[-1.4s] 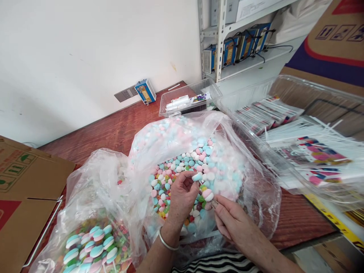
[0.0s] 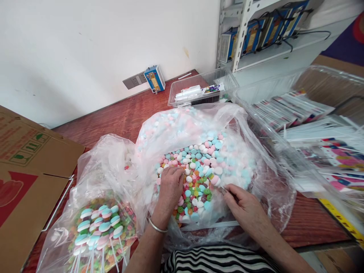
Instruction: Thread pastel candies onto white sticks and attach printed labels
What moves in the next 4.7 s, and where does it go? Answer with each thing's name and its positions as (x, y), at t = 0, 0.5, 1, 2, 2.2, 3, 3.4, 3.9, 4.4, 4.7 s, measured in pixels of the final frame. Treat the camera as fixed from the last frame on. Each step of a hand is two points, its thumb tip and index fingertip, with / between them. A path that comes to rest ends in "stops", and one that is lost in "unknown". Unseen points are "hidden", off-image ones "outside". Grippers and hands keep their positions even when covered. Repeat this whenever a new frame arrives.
white stick with pastel candies: (216, 180) (217, 181) (210, 185) (217, 181) (214, 185) (221, 180) (219, 185) (218, 185) (220, 186) (216, 188)
blue and white candy: (209, 172) (210, 172) (202, 176) (210, 172) (206, 176) (213, 172) (211, 177) (210, 176) (212, 176) (208, 180)
left hand: (183, 174)/(187, 173) (195, 171)/(198, 173) (194, 168)/(194, 167) (197, 178)/(202, 179) (193, 171)/(193, 170) (203, 181)/(206, 180) (198, 172)/(200, 171) (201, 176)/(206, 172) (197, 175)/(199, 175) (199, 174)/(197, 174)
right hand: (226, 192)/(227, 201) (227, 192)/(229, 202) (221, 195)/(220, 205) (228, 193)/(231, 204) (226, 195)/(228, 206) (231, 191)/(231, 200) (231, 195)/(232, 205) (228, 194)/(227, 203) stops

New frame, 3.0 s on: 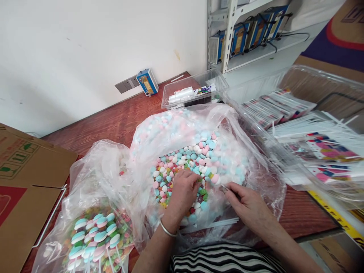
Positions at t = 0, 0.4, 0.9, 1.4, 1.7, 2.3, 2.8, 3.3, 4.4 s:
white stick with pastel candies: (216, 180) (215, 184) (213, 184) (215, 185) (211, 187) (205, 185) (208, 188) (225, 175) (235, 171)
blue and white candy: (208, 171) (207, 177) (205, 176) (207, 176) (203, 180) (197, 176) (203, 180) (220, 165) (229, 162)
left hand: (199, 181)/(202, 180) (194, 173)/(195, 172) (196, 177)/(201, 172) (192, 176)/(194, 176) (194, 175)/(192, 175) (191, 168)/(197, 167) (195, 172)/(205, 178) (198, 153)/(201, 152) (209, 151)/(213, 148)
right hand: (226, 189)/(226, 199) (226, 193)/(227, 204) (223, 192)/(223, 202) (225, 193)/(224, 202) (222, 195)/(223, 205) (220, 197)/(212, 196) (217, 195)/(211, 200) (230, 183)/(228, 192) (240, 180)/(239, 190)

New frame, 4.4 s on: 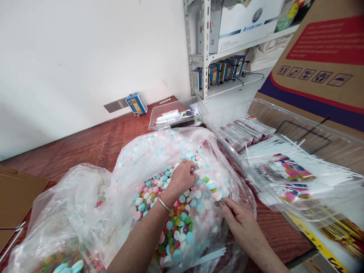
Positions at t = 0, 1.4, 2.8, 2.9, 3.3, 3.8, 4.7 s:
white stick with pastel candies: (217, 195) (202, 206) (199, 207) (198, 205) (193, 210) (165, 232) outside
blue and white candy: (211, 185) (195, 196) (192, 196) (190, 195) (185, 202) (158, 221) hidden
pink, white and blue candy: (195, 171) (179, 185) (183, 185) (180, 185) (176, 189) (147, 209) hidden
left hand: (193, 174)/(197, 170) (180, 187)/(176, 180) (182, 191)/(182, 184) (172, 187)/(175, 180) (174, 187)/(180, 187) (141, 212)/(148, 203) (112, 246)/(113, 235)
right hand: (222, 205)/(222, 216) (209, 215)/(211, 230) (203, 213)/(204, 227) (202, 213)/(202, 225) (198, 218)/(195, 224) (178, 245)/(173, 232) (203, 257)/(200, 266)

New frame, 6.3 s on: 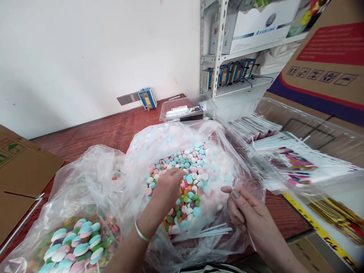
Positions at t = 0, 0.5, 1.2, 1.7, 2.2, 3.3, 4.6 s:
white stick: (243, 216) (237, 219) (231, 218) (204, 199) (207, 202) (209, 199) (210, 200)
blue and white candy: hidden hidden (190, 178) (189, 181) (193, 183) (204, 192) (205, 192)
left hand: (179, 179)/(189, 176) (183, 176)/(186, 178) (190, 182)/(192, 178) (190, 181)/(189, 177) (196, 185)/(193, 181) (177, 176)/(185, 173) (186, 185)/(191, 184)
right hand: (232, 192)/(222, 189) (228, 197)/(220, 198) (221, 200)/(211, 199) (207, 208)/(196, 191) (208, 206)/(197, 191) (207, 197)/(210, 209) (209, 199)/(212, 209)

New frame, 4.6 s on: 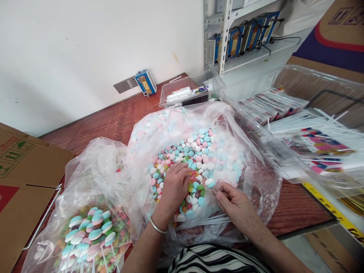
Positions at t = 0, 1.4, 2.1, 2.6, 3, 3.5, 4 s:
white stick: (216, 191) (213, 200) (220, 192) (213, 197) (215, 196) (215, 196) (223, 190)
blue and white candy: (210, 183) (207, 191) (213, 184) (207, 190) (209, 189) (210, 189) (218, 182)
green gummy candy: hidden hidden (203, 190) (196, 176) (203, 184) (206, 183) (214, 176)
left hand: (190, 175)/(195, 174) (197, 178)/(195, 181) (201, 188)/(205, 188) (198, 178)/(196, 177) (200, 185)/(205, 184) (203, 188)/(208, 185) (198, 162)/(198, 160)
right hand: (214, 190)/(217, 200) (213, 199)/(219, 210) (219, 192)/(221, 202) (213, 197)/(217, 208) (213, 195)/(218, 207) (215, 197)/(214, 206) (221, 191)/(221, 200)

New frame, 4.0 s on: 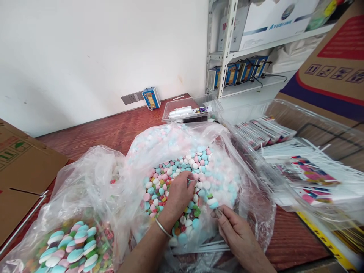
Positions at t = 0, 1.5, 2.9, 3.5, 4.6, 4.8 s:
white stick: (218, 212) (224, 204) (209, 217) (201, 217) (210, 211) (211, 212)
blue and white candy: (213, 203) (221, 189) (203, 208) (195, 206) (205, 202) (206, 203)
green gummy candy: (210, 196) (220, 182) (200, 201) (192, 200) (202, 197) (203, 197)
pink and white candy: hidden (205, 200) (195, 194) (188, 194) (199, 190) (200, 191)
left hand: (194, 180)/(194, 177) (212, 204)/(208, 195) (195, 199)/(199, 191) (183, 196)/(180, 182) (161, 171)/(164, 170) (168, 176)/(173, 177)
right hand: (216, 213)/(216, 224) (211, 200)/(212, 206) (206, 213)/(199, 221) (205, 224)/(204, 236) (208, 212)/(207, 221) (209, 211)/(207, 221)

